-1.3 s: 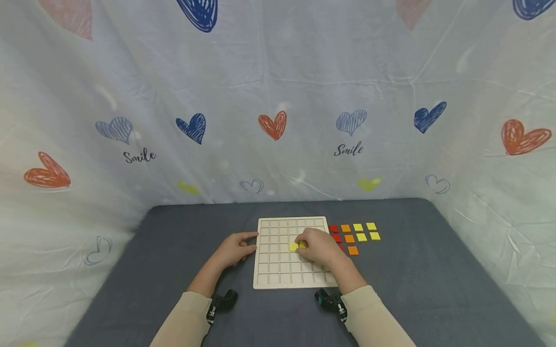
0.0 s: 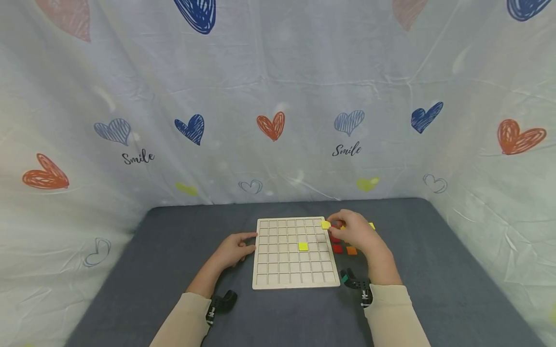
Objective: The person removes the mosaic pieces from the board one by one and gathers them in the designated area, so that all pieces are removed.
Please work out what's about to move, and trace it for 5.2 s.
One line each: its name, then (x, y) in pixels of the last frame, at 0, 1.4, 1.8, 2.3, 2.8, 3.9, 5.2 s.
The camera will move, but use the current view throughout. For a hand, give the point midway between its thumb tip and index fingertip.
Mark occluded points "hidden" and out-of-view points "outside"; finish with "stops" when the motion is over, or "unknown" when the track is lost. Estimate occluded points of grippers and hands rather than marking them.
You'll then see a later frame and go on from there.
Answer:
yellow square mosaic tile: (326, 225) (365, 247) stops
right hand: (327, 227) (369, 250) (366, 252) (357, 238) (331, 229) (302, 249) (303, 245)

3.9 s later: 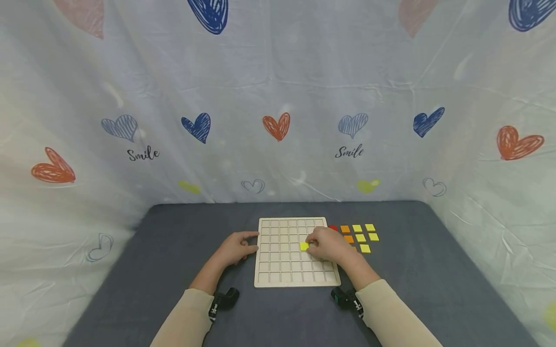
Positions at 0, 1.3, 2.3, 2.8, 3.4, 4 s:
yellow square mosaic tile: (304, 246) (303, 244) (337, 232) (365, 235) (379, 249) (379, 249)
right hand: (304, 248) (305, 245) (339, 234) (367, 236) (381, 249) (380, 241)

